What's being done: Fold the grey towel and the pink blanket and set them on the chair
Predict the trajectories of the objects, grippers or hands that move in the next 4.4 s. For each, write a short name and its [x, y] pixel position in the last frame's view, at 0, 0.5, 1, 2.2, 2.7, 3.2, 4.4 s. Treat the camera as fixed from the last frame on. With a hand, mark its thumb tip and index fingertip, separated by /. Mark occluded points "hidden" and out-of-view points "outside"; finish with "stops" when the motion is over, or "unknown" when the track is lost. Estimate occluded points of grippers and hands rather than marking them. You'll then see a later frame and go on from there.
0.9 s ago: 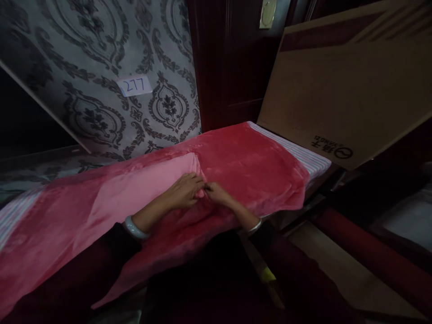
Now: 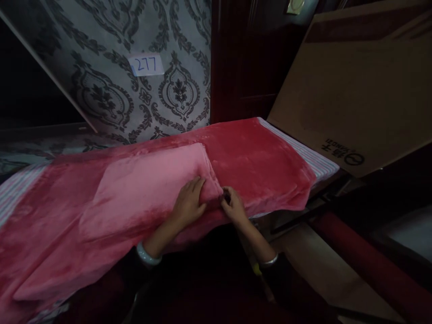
left hand: [203, 202]/[207, 181] [206, 196]/[210, 185] [206, 203]/[208, 184] [153, 208]/[147, 191] [128, 224]/[120, 209] [151, 213]/[142, 193] unknown
right hand: [221, 199]/[218, 191] [222, 202]/[218, 189] [220, 184]/[218, 188] [195, 197]/[191, 183] [211, 209]/[197, 206] [164, 181]/[155, 173] [132, 185]/[122, 182]

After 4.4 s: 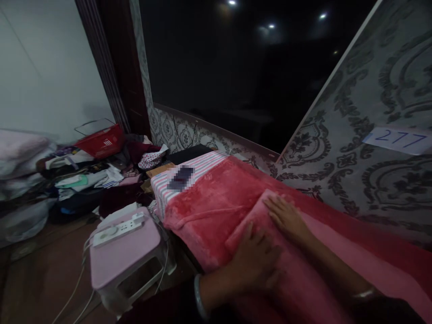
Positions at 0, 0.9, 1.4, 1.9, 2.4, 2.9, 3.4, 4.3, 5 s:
right hand: [271, 211]/[263, 200] [273, 187]/[272, 181] [333, 300]/[325, 266] [338, 316]/[336, 283] [340, 320]/[338, 284] [347, 323]/[339, 287] [323, 318]/[308, 280] [292, 286]/[279, 255] [276, 280]/[267, 249]

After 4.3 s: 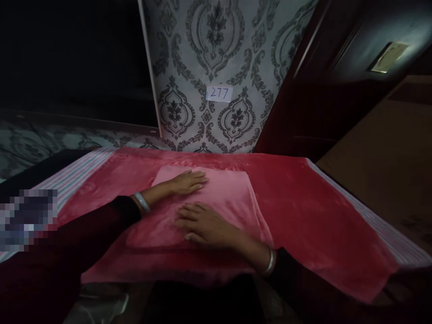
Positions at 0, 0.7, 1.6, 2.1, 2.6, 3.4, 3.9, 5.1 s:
left hand: [203, 187]/[209, 181] [194, 176]/[199, 171] [178, 185]/[183, 176] [174, 173]/[172, 163] [235, 233]/[245, 225] [259, 229]/[261, 233] [265, 237]/[263, 239] [135, 233]/[138, 222]
right hand: [185, 240]/[175, 225] [179, 245]/[168, 227] [154, 258]/[139, 244] [163, 251]/[155, 228] [281, 234]/[274, 224] [272, 241]/[268, 237] [269, 245]/[266, 237] [267, 252]/[271, 252]

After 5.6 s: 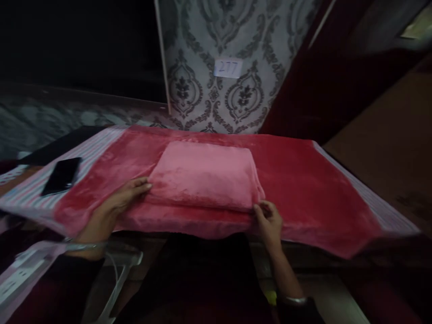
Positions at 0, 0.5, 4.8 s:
right hand: [256, 205]/[259, 205] [267, 201]/[268, 204] [271, 198]/[274, 202]

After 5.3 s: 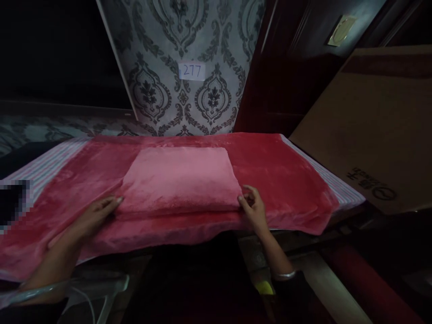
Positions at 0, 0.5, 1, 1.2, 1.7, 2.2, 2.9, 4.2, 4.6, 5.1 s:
right hand: [239, 197]/[242, 190] [209, 184]/[209, 169] [204, 191]/[204, 176] [207, 191]/[207, 178] [187, 203]/[183, 187] [217, 202]/[214, 187] [188, 185]/[181, 174] [155, 178]/[150, 167] [197, 205]/[188, 190] [199, 210]/[192, 190]

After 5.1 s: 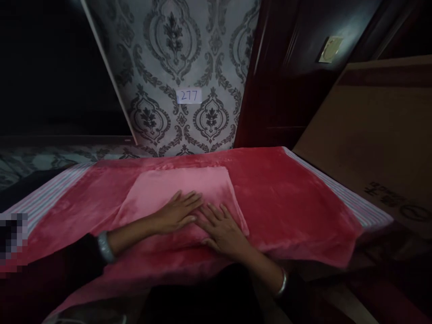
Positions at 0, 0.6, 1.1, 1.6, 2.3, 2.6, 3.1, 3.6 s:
folded light pink blanket: [181, 202] [181, 202] [181, 202] [181, 202] [181, 202] [181, 202] [181, 202] [183, 211]
left hand: [194, 218]/[203, 203] [220, 176]/[223, 172] [205, 188]/[212, 181] [192, 188]/[197, 179] [161, 206]/[169, 194] [159, 202]/[164, 189] [143, 238]/[148, 217] [133, 232]/[134, 216]
right hand: [199, 242]/[192, 219] [200, 243]/[194, 221] [196, 239]/[191, 219] [178, 251]/[173, 228] [144, 255]/[137, 235] [148, 260]/[138, 239] [194, 263]/[178, 247] [240, 232]/[237, 212]

